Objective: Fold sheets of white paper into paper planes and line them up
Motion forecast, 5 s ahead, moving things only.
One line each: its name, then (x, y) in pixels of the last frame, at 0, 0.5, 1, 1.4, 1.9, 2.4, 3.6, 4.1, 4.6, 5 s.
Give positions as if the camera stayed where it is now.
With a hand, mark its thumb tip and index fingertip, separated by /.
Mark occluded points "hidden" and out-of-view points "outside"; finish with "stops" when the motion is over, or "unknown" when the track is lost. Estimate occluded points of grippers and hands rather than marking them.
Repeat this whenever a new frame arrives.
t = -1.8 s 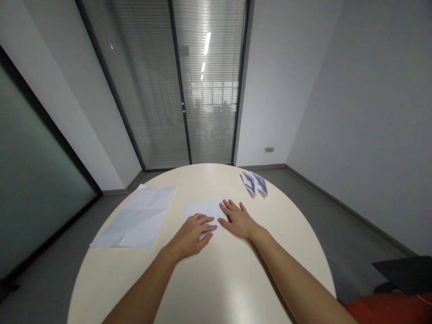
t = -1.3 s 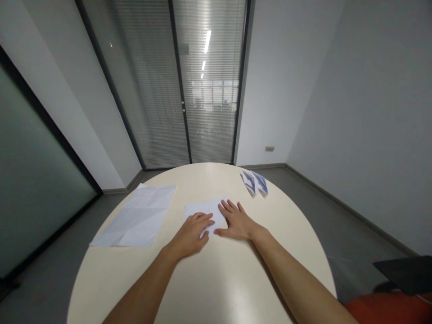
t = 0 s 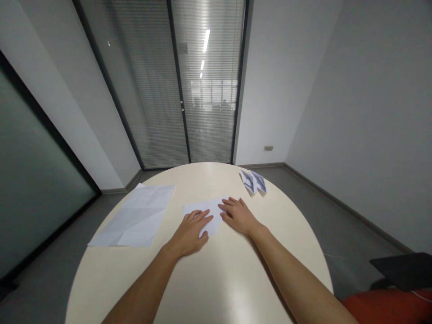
left hand: (203, 233)/(213, 217) (205, 234)/(214, 217) (208, 235)/(214, 217) (208, 235)/(214, 226) (208, 234)/(211, 226) (204, 241)/(208, 228) (206, 230)/(208, 220) (201, 216)/(205, 215) (200, 219)/(201, 204) (200, 220)/(205, 211)
right hand: (222, 214)/(218, 206) (225, 209)/(224, 207) (217, 218)/(215, 208) (220, 213)/(216, 208) (219, 215)/(214, 210) (220, 215)/(214, 211) (217, 220)/(214, 220) (217, 221)/(215, 221) (216, 225)/(212, 217) (219, 223)/(210, 216)

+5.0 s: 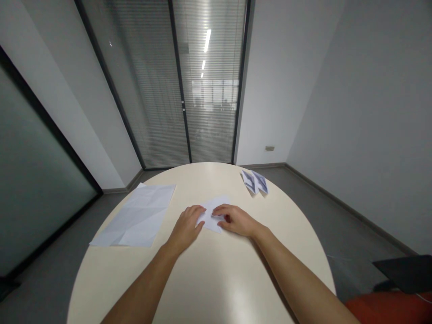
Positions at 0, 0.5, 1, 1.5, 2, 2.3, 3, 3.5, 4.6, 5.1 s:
white folded paper: (209, 214) (209, 215) (210, 217) (210, 217) (211, 217) (214, 219) (210, 224) (213, 226) (214, 222) (213, 221)
left hand: (202, 221)/(207, 211) (212, 228)/(210, 218) (210, 231)/(210, 215) (206, 229)/(210, 215) (205, 226)/(210, 217) (202, 223)/(210, 222) (204, 224)/(208, 214) (204, 226)/(215, 221) (213, 237)/(215, 219) (212, 236)/(213, 218)

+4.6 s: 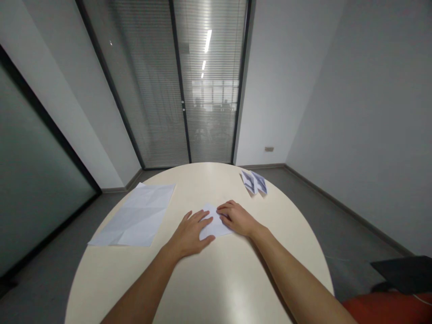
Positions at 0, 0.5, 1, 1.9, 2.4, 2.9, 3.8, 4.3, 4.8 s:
left hand: (212, 237)/(214, 219) (211, 236)/(212, 218) (209, 234)/(212, 218) (208, 229)/(208, 222) (200, 218)/(204, 216) (199, 218)/(204, 216) (199, 217)/(204, 215) (212, 226)/(209, 214) (206, 224)/(206, 217)
right hand: (221, 216)/(215, 215) (220, 216)/(214, 215) (217, 220)/(213, 217) (216, 229)/(216, 222) (220, 217)/(219, 217) (222, 216)/(217, 214) (212, 226)/(205, 220) (219, 217)/(215, 214) (218, 225)/(212, 225)

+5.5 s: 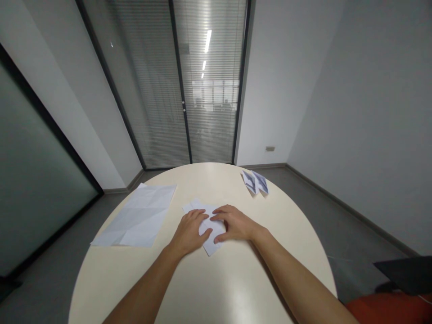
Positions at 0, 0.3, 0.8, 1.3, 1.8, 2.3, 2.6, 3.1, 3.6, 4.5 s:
white folded paper: (208, 225) (208, 225) (208, 227) (208, 225) (209, 222) (210, 217) (210, 214) (212, 208) stops
left hand: (209, 229)/(209, 217) (206, 224)/(204, 213) (209, 230)/(207, 213) (208, 230)/(212, 219) (211, 236)/(214, 220) (211, 232)/(214, 224) (208, 226)/(213, 224) (203, 216)/(207, 218) (196, 212)/(199, 210) (191, 208)/(189, 202)
right hand: (215, 245)/(210, 220) (217, 247)/(210, 222) (216, 243)/(211, 222) (219, 234)/(214, 220) (219, 231)/(215, 222) (216, 229)/(215, 221) (218, 231)/(213, 214) (224, 214)/(220, 211) (225, 204)/(224, 205) (228, 200)/(231, 188)

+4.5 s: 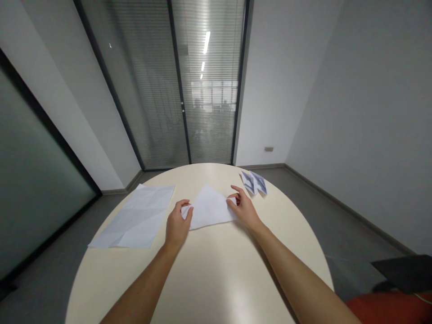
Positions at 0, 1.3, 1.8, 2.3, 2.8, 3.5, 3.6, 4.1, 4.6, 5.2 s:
white folded paper: (209, 210) (213, 217) (214, 219) (213, 217) (210, 216) (209, 217) (209, 217) (209, 218) (209, 217) (210, 213)
left hand: (190, 208)/(188, 202) (210, 228)/(214, 221) (212, 233)/(216, 219) (211, 231)/(213, 217) (207, 224)/(209, 214) (189, 216)/(189, 208) (189, 217)/(189, 210) (188, 216)/(190, 218) (192, 218)/(194, 218) (205, 225)/(201, 220)
right hand: (228, 200)/(230, 187) (230, 208)/(227, 201) (228, 209)/(224, 204) (225, 214)/(222, 208) (224, 215)/(221, 206) (225, 214)/(222, 205) (225, 214)/(222, 205) (225, 214)/(222, 206) (225, 213)/(222, 207) (226, 211)/(223, 206)

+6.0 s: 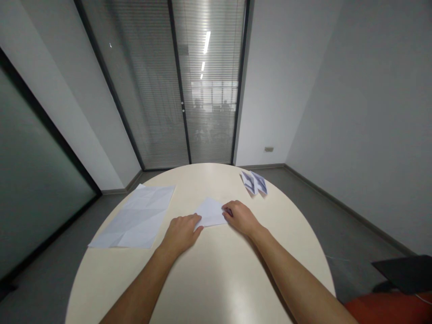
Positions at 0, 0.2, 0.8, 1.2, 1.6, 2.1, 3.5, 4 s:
left hand: (200, 226)/(201, 221) (200, 223)/(199, 221) (196, 215)/(195, 214) (188, 215)/(191, 208) (188, 217)/(194, 210) (194, 220)/(202, 219) (204, 229)/(207, 216) (211, 237)/(210, 219)
right hand: (225, 213)/(222, 211) (220, 213)/(222, 211) (228, 212)/(225, 202) (229, 210)/(226, 202) (230, 210)/(226, 202) (230, 211)/(224, 208) (220, 219)/(215, 214) (220, 219)/(215, 216)

